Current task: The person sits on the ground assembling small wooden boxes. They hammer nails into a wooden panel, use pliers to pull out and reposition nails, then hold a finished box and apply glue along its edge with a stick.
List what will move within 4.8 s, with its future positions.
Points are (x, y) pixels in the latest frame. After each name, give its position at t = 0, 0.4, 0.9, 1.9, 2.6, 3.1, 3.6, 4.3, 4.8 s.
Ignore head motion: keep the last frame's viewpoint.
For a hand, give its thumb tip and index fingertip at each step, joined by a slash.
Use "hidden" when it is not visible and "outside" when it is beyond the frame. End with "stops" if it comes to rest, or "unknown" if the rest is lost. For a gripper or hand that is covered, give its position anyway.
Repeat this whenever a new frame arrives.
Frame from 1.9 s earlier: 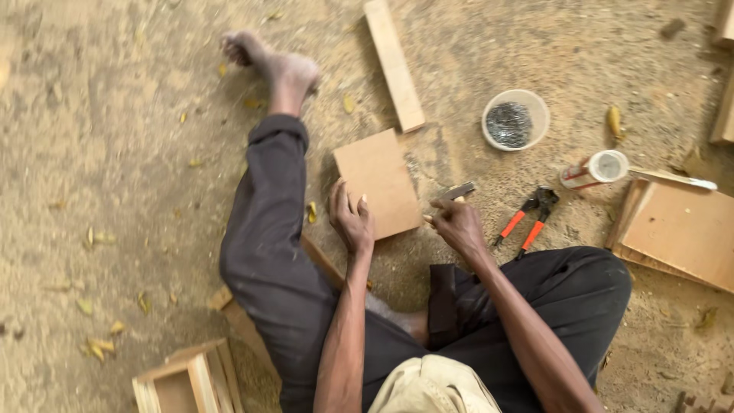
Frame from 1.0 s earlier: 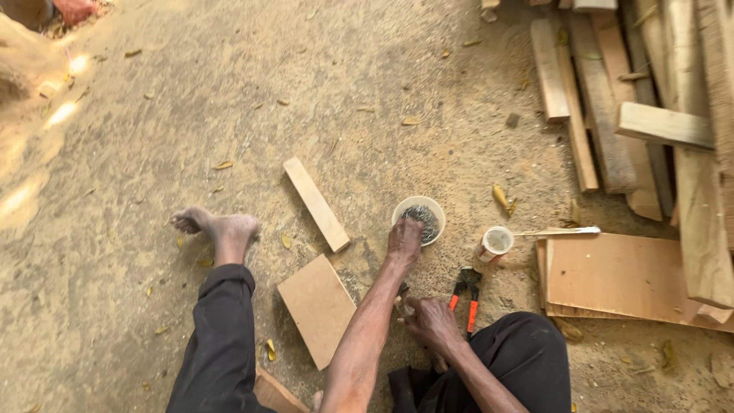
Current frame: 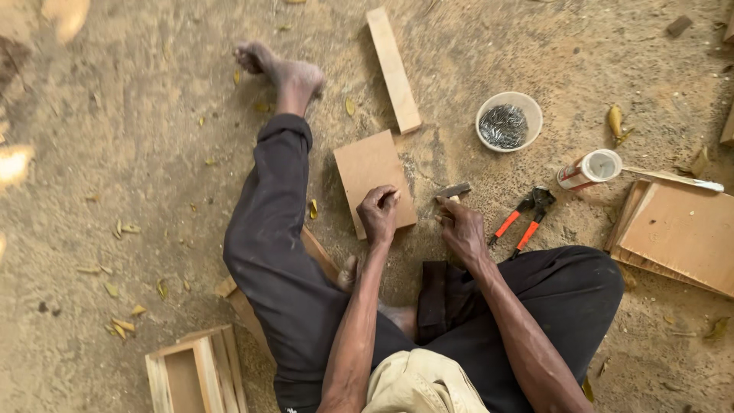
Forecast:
hammer with wooden handle: (458, 206) (465, 204) (465, 204) (465, 222) (441, 221) (436, 215) (445, 217) stops
left hand: (395, 193)/(393, 190) (396, 199)/(395, 197) (404, 202)/(405, 197) (407, 202)/(401, 194) (408, 203)/(404, 198) (407, 206)/(402, 197) (421, 214)/(413, 196) (422, 218)/(419, 200) (427, 211)/(417, 193)
right hand: (447, 216)/(440, 199) (432, 218)/(432, 195) (454, 214)/(458, 195) (465, 241)/(476, 213) (445, 239)/(446, 218) (449, 233)/(443, 220) (448, 238)/(449, 216) (443, 238)/(443, 216) (457, 235)/(449, 217)

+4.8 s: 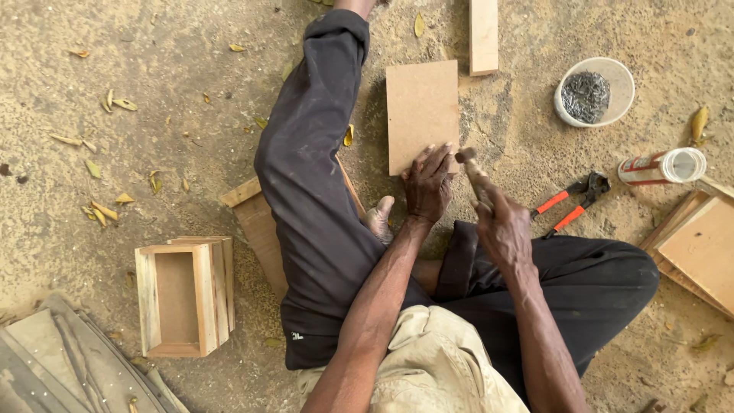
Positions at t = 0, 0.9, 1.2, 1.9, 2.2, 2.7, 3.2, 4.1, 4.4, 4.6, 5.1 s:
hammer with wooden handle: (476, 179) (470, 179) (474, 178) (481, 173) (477, 175) (474, 175) (467, 177) (469, 175) (474, 182) (480, 180) (498, 176)
left hand: (457, 171)/(453, 149) (452, 172)/(438, 140) (449, 173)/(439, 142) (448, 171)/(437, 140) (451, 170)/(438, 141) (448, 171)/(437, 140) (439, 173)/(434, 142) (447, 161)/(435, 129) (432, 179)/(425, 152) (428, 170)/(423, 144) (427, 99)/(429, 74)
right hand: (486, 203)/(483, 182) (480, 200)/(477, 179) (483, 201)/(480, 181) (480, 194)/(483, 173) (481, 194)/(482, 173) (476, 197)/(479, 174) (472, 201)/(472, 179) (469, 203)/(474, 175) (469, 212)/(476, 176) (472, 208)/(485, 172) (486, 192)/(514, 160)

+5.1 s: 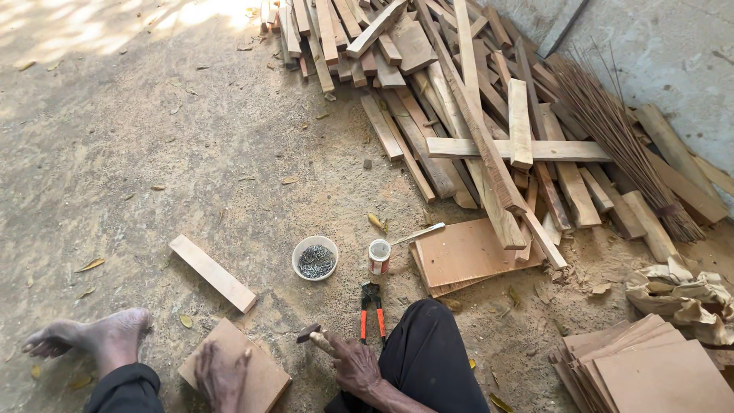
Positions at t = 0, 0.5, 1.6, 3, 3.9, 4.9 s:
wooden box with brown panel on top: (235, 373) (250, 381) (251, 389) stops
hammer with wooden handle: (326, 345) (319, 354) (324, 331) (322, 342) (321, 339) (345, 345)
left hand: (240, 349)/(226, 334) (250, 343)/(241, 328) (319, 269)/(324, 267) (246, 327)/(250, 334) (241, 340)/(243, 320) (247, 345)/(247, 339)
right hand: (331, 362)/(323, 326) (337, 368)/(326, 337) (341, 362)/(326, 338) (342, 355)/(332, 325) (336, 351)/(326, 324) (272, 345)/(273, 311)

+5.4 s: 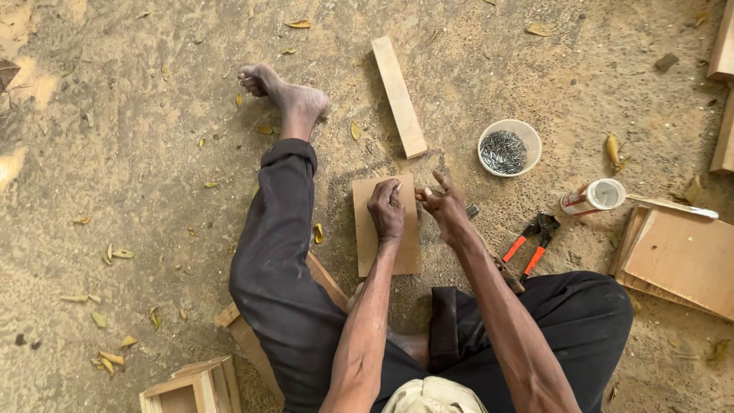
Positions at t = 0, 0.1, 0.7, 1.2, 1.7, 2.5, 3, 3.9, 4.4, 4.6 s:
hammer with wooden handle: (495, 257) (495, 257) (472, 233) (478, 239) (464, 233) (473, 240) (462, 233) (465, 239) (464, 231) (467, 231)
left hand: (396, 182)/(396, 177) (396, 181)/(395, 178) (404, 182)/(403, 181) (407, 186)/(404, 179) (489, 148)/(493, 143) (504, 167)/(507, 161) (503, 145)/(502, 154) (508, 145)/(512, 140) (383, 184)/(389, 181) (396, 183)/(400, 183)
right hand: (425, 198)/(435, 168) (427, 191)/(435, 165) (459, 226)/(470, 202) (481, 264)/(493, 233) (465, 261)/(469, 234) (460, 258)/(466, 231) (464, 261)/(467, 228) (459, 259)/(467, 227) (459, 255)/(470, 224) (464, 257)/(475, 224)

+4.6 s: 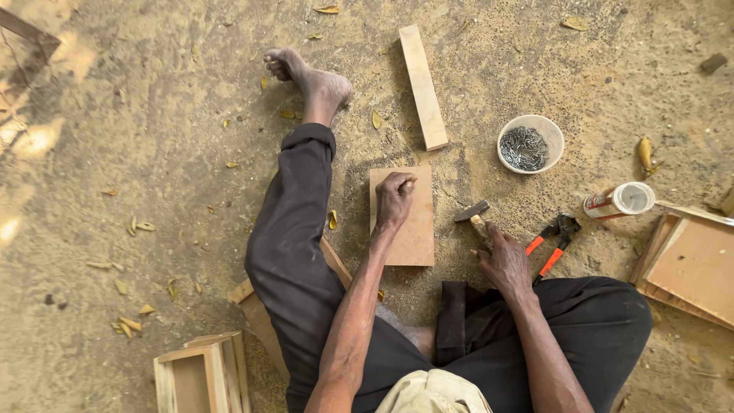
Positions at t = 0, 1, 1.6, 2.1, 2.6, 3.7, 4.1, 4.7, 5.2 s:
hammer with wooden handle: (481, 227) (469, 226) (487, 236) (484, 235) (481, 235) (464, 245) (462, 236) (476, 230) (490, 222)
left hand: (411, 174)/(416, 174) (425, 179)/(425, 174) (426, 176)/(421, 165) (424, 176)/(419, 164) (424, 171)/(420, 168) (531, 150)/(533, 156) (525, 134)/(526, 136) (411, 178)/(410, 179) (421, 182)/(421, 176)
right hand: (475, 254)/(490, 221) (458, 201)/(467, 173) (499, 257)/(507, 234) (496, 264)/(497, 234) (484, 261)/(491, 234) (467, 258)/(475, 236) (468, 257)/(476, 235) (469, 245)/(481, 221) (445, 196)/(454, 171)

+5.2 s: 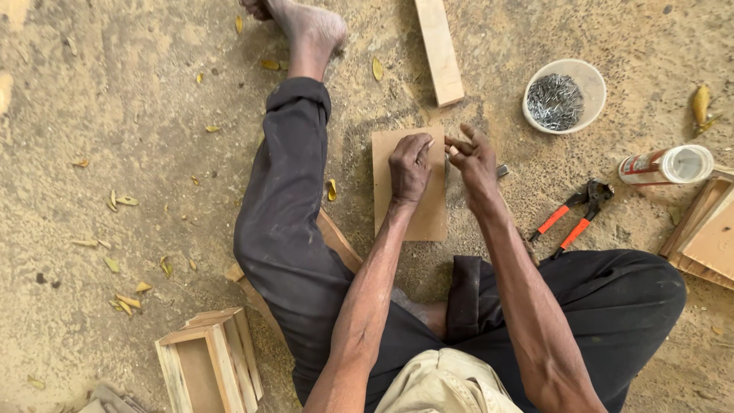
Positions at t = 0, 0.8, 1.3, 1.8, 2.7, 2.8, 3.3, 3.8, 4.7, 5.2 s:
hammer with wooden handle: (505, 184) (502, 192) (500, 197) (501, 172) (470, 150) (469, 150) (477, 146) (466, 152) (463, 152) (482, 155)
left hand: (428, 140)/(429, 134) (436, 140)/(434, 134) (437, 140)/(435, 134) (438, 140)/(435, 129) (437, 139)/(429, 120) (437, 138)/(428, 121) (457, 161)/(427, 128) (451, 164)/(426, 128) (450, 162)/(425, 127) (449, 162)/(417, 123)
right hand: (455, 156)/(465, 125) (475, 161)/(481, 138) (506, 226)/(517, 195) (490, 204)/(515, 169) (480, 179)/(476, 159) (479, 179)/(476, 162) (479, 180)/(486, 151) (482, 173)/(479, 160) stops

